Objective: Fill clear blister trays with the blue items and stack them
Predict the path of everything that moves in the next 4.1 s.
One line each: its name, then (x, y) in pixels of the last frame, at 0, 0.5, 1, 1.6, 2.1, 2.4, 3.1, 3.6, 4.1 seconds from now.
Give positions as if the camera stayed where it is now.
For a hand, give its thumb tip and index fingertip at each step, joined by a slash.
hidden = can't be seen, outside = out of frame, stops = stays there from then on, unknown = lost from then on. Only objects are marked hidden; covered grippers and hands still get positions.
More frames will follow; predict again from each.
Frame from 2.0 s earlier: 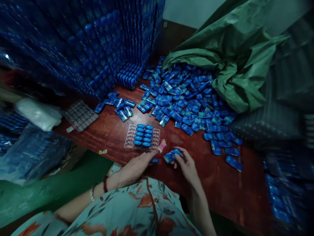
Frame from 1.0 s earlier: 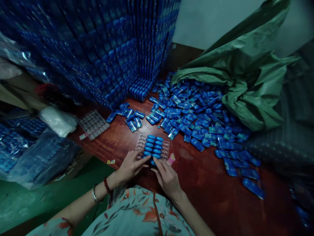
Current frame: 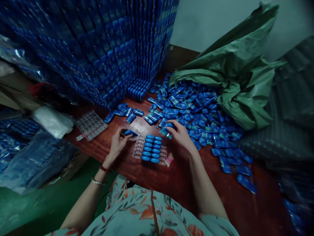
blue packet: (130, 133) (139, 134) (137, 133) (141, 136) (141, 135) stops
blue packet: (166, 132) (170, 143) (167, 142) (165, 141) stops
blue packet: hidden hidden hidden hidden hidden hidden hidden (147, 117) (129, 139)
blue packet: hidden hidden hidden hidden hidden hidden hidden (157, 119) (172, 154)
left hand: (132, 134)/(128, 130) (137, 135)/(141, 131) (137, 135)/(138, 131) (132, 139)/(138, 134) (139, 135)/(141, 136) (139, 133)/(142, 133) (141, 128)/(147, 122) (146, 120)/(149, 117) (128, 139)/(128, 136)
right hand: (166, 126)/(164, 121) (174, 143)/(173, 140) (170, 144)/(167, 142) (170, 142)/(168, 141) (165, 140)/(164, 141) (166, 140)/(164, 141) (160, 124)/(161, 123) (162, 123)/(162, 121) (177, 155)/(174, 153)

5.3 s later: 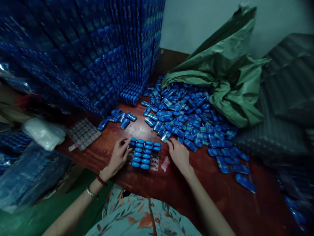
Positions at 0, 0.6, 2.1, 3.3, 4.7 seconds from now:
blue packet: hidden (167, 125) (128, 150) (126, 147) (126, 147)
blue packet: hidden (176, 156) (155, 152) (150, 151) (150, 151)
blue packet: hidden hidden (124, 123) (117, 134) (124, 151)
blue packet: hidden hidden hidden (169, 158) (150, 155)
left hand: (130, 146)/(132, 136) (160, 135)/(170, 127) (126, 154)/(131, 151) (120, 136)/(120, 133) (118, 155)/(124, 156)
right hand: (167, 142)/(168, 141) (172, 153)/(174, 148) (158, 155)/(151, 150) (172, 157)/(172, 150) (161, 150)/(157, 145)

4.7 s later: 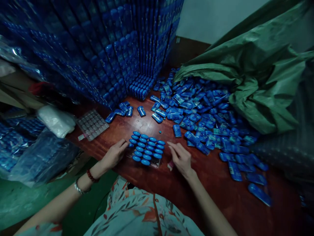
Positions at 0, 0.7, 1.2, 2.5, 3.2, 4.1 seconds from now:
blue packet: (141, 111) (141, 111) (144, 115) (126, 151) (132, 151) (131, 151)
blue packet: (158, 117) (155, 118) (176, 145) (158, 160) (159, 156) (159, 154)
left hand: (125, 149)/(130, 151) (129, 148)/(131, 145) (144, 112)/(142, 110) (129, 151)/(130, 149) (131, 157)/(139, 155) (121, 117)/(122, 114)
right hand: (170, 149)/(165, 143) (155, 121)/(156, 115) (179, 147)/(179, 143) (165, 163)/(154, 157) (167, 160)/(155, 153) (173, 137)/(176, 130)

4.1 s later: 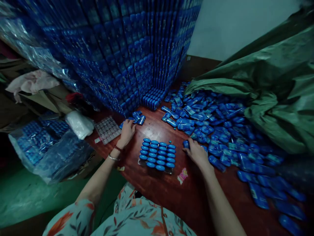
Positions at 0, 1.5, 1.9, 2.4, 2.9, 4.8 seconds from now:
clear blister tray: (157, 157) (157, 157) (157, 157) (157, 157) (156, 156) (151, 94)
blue packet: (126, 124) (125, 158) (133, 162) (140, 164) (141, 164) hidden
blue packet: (187, 144) (173, 170) (170, 170) (169, 170) (170, 168) hidden
left hand: (135, 125)/(136, 122) (127, 159)/(125, 153) (129, 166)/(130, 158) (134, 168)/(146, 166) (137, 167)/(145, 163) (152, 138)/(150, 130)
right hand: (184, 148)/(187, 142) (175, 171)/(175, 172) (178, 173)/(169, 168) (175, 173)/(169, 174) (172, 172)/(165, 169) (176, 86)/(179, 82)

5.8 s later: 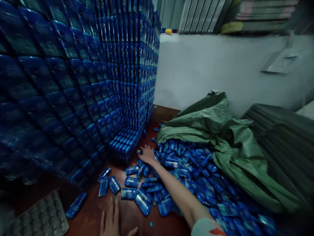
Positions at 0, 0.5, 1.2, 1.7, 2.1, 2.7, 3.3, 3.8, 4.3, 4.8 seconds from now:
small teal cap: (151, 224) (151, 224) (151, 224) (151, 224) (151, 224) (151, 224) (151, 224) outside outside hidden
left hand: (131, 222)/(117, 201) outside/(132, 204) (137, 229)/(135, 209) (138, 229)/(139, 212) (139, 229)/(140, 212) (138, 229)/(139, 212) outside/(140, 228) outside outside outside
right hand: (138, 154)/(139, 148) (155, 187)/(149, 183) (183, 211)/(178, 208) (164, 162)/(162, 159) (170, 167)/(166, 161) (158, 161)/(159, 157) (157, 179)/(156, 178) outside outside outside

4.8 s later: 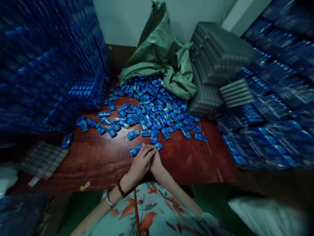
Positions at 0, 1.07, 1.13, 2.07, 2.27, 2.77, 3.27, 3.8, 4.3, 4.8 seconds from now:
clear blister tray: (44, 160) (44, 160) (44, 160) (44, 160) (44, 160) (44, 160) (58, 154) (78, 146) (103, 148) (107, 145)
blue packet: (67, 140) (67, 140) (67, 140) (88, 137) (97, 144) (75, 169) stops
left hand: (151, 156)/(158, 150) (105, 152)/(107, 147) (99, 149)/(100, 144) (92, 119)/(88, 115) (105, 123)/(101, 120) (63, 151)/(45, 152) unknown
right hand: (141, 148)/(137, 148) (199, 180)/(200, 175) (196, 172)/(197, 167) (121, 129)/(115, 126) (127, 128)/(122, 125) (150, 114)/(154, 108) (125, 120)/(124, 113) (75, 159)/(75, 152) (102, 152)/(102, 147) (118, 147)/(111, 144)

